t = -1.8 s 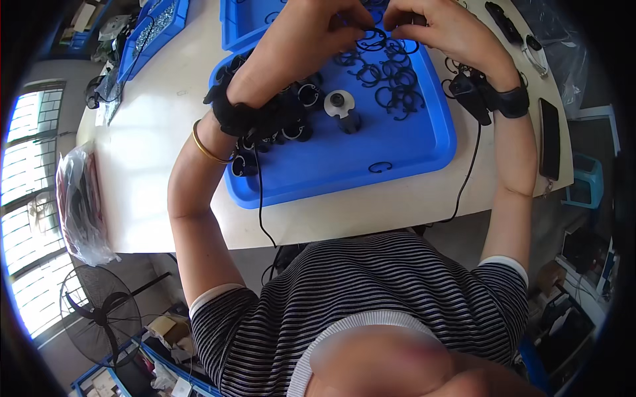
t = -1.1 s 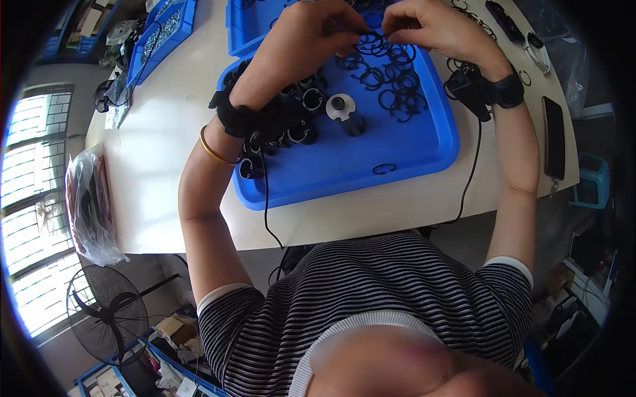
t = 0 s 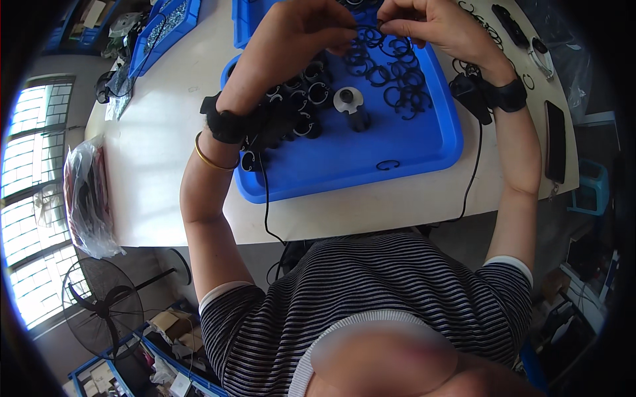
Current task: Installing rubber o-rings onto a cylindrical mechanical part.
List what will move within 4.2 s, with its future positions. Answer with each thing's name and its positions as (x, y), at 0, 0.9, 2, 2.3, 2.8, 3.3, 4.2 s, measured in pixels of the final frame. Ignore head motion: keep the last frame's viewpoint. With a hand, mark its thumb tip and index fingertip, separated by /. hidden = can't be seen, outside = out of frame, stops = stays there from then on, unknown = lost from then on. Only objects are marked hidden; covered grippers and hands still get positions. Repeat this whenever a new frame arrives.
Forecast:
black open ring: (368, 35) (392, 45) (321, 82) (352, 77) (358, 96) (363, 98) hidden
left hand: (349, 33)/(350, 28) (307, 86)/(312, 59) (334, 104)/(337, 56) (341, 104)/(338, 57) (351, 117)/(350, 79) (347, 118)/(355, 80) (338, 124)/(347, 75)
right hand: (388, 30)/(387, 28) (398, 48)/(398, 39) (393, 115)/(356, 59) (389, 60)/(381, 39) (394, 81)/(380, 64) (395, 98)/(376, 78) (421, 95)/(420, 78)

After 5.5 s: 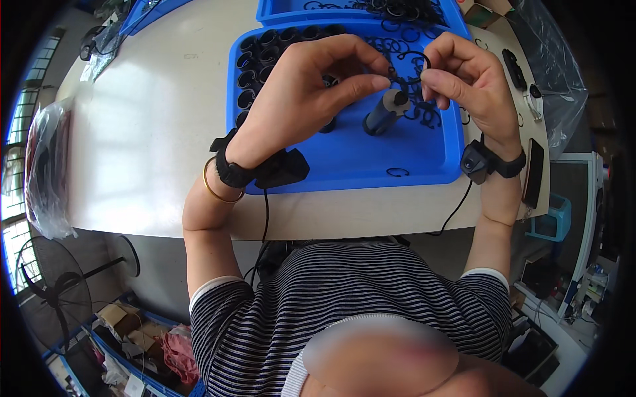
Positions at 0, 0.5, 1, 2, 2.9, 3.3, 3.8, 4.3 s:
black open ring: (410, 67) (402, 70) (403, 74) stops
left hand: (375, 86)/(380, 72) (376, 91)/(379, 77) (377, 82)/(388, 79) (378, 106)/(387, 52) (373, 99)/(382, 50) (372, 104)/(385, 52) (382, 97)/(384, 49) (378, 98)/(380, 50)
right hand: (425, 76)/(423, 71) (422, 74)/(420, 66) (422, 77)/(421, 65) (429, 77)/(417, 43) stops

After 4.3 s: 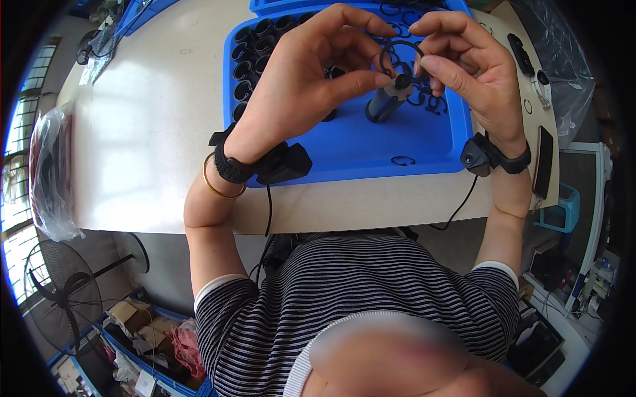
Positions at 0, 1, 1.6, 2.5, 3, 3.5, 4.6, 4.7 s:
black open ring: (401, 60) (411, 84) (401, 71) (396, 86) hidden hidden hidden hidden
left hand: (379, 82)/(378, 33) (401, 120)/(409, 54) (384, 93)/(403, 50) (383, 105)/(390, 67) (379, 108)/(395, 58) (383, 92)/(376, 39) (377, 91)/(375, 46) (377, 91)/(375, 46)
right hand: (432, 62)/(415, 27) (418, 76)/(401, 65) (419, 69)/(414, 67) (420, 92)/(401, 68) (424, 87)/(406, 61) (425, 80)/(417, 65) (442, 85)/(443, 79) (442, 85)/(443, 78)

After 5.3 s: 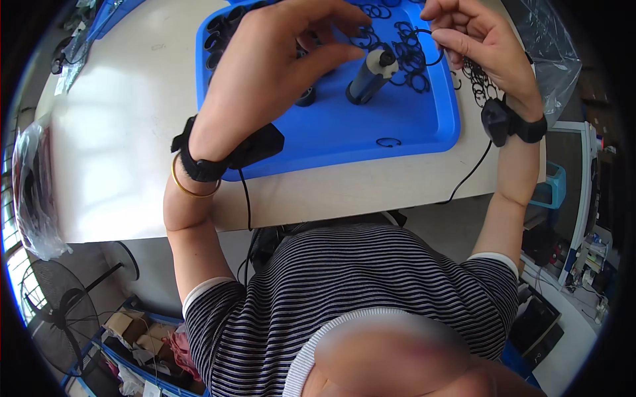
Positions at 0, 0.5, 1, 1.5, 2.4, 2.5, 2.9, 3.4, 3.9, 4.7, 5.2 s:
black open ring: (425, 48) (395, 43) (395, 37) (392, 38) (385, 62) (383, 63) (383, 65) hidden hidden hidden hidden
black open ring: hidden hidden hidden hidden hidden hidden hidden hidden hidden (431, 51) (401, 65)
left hand: (349, 56)/(351, 26) (365, 50)/(379, 18) (366, 42)/(374, 12) (366, 43)/(372, 10) (371, 80)/(379, 43) (370, 80)/(379, 45) (368, 83)/(381, 47) (366, 91)/(383, 39) (370, 82)/(392, 37) (362, 68)/(377, 37) (370, 49)/(380, 36)
right hand: (425, 25)/(416, 10) (418, 26)/(406, 5) (422, 38)/(417, 24) (421, 39)/(408, 8) (425, 69)/(408, 41) (420, 74)/(402, 45) (414, 78)/(398, 53) (408, 44)/(398, 21) (422, 78)/(421, 61) (436, 45)/(435, 41) (420, 89)/(424, 73)

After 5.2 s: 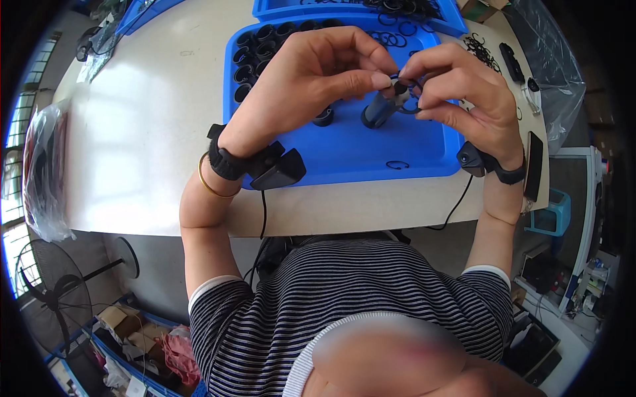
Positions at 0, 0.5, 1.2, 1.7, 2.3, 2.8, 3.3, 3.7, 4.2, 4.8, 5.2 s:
black open ring: (405, 94) (403, 74) (407, 75) (406, 81) (404, 75) (398, 77) (392, 91) (392, 92) (391, 92) hidden hidden
left hand: (379, 79)/(388, 67) (378, 71)/(384, 42) (381, 97)/(403, 52) (382, 101)/(404, 60) (386, 100)/(403, 54) (386, 103)/(400, 56) (379, 111)/(391, 73) (378, 109)/(391, 76) (377, 109)/(387, 75) (373, 119)/(393, 68) (384, 111)/(395, 64)
right hand: (422, 116)/(425, 101) (429, 83)/(418, 49) (434, 77)/(422, 44) (419, 67)/(412, 38) (431, 70)/(416, 18) (425, 84)/(414, 49) (421, 104)/(408, 80) (419, 102)/(407, 81) (416, 100)/(403, 79) (425, 76)/(427, 71) (420, 100)/(414, 81)

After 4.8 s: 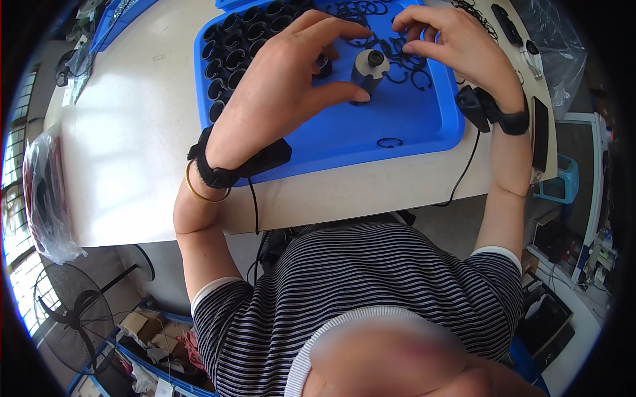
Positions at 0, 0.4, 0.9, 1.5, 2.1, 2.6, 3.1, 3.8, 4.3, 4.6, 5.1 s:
black open ring: hidden hidden hidden (402, 29) (381, 36) (398, 72) (381, 40) (377, 41) (375, 48) (374, 60) (373, 63)
left hand: (354, 97)/(369, 37) (363, 86)/(369, 33) (371, 92)/(366, 34) (349, 60)/(359, 31) (348, 51)/(349, 48) (364, 78)/(372, 66) (357, 76)/(376, 9) (357, 68)/(369, 20) (363, 77)/(371, 26) (360, 85)/(365, 41) (357, 84)/(365, 43)
right hand: (411, 43)/(413, 37) (409, 69)/(401, 49) (405, 66)/(391, 52) (411, 26)/(413, 6) (409, 19)/(394, 18) (408, 58)/(401, 44) (406, 30)/outside (384, 25)/outside (410, 39)/(398, 8) (411, 72)/(391, 45) (404, 74)/(385, 47)

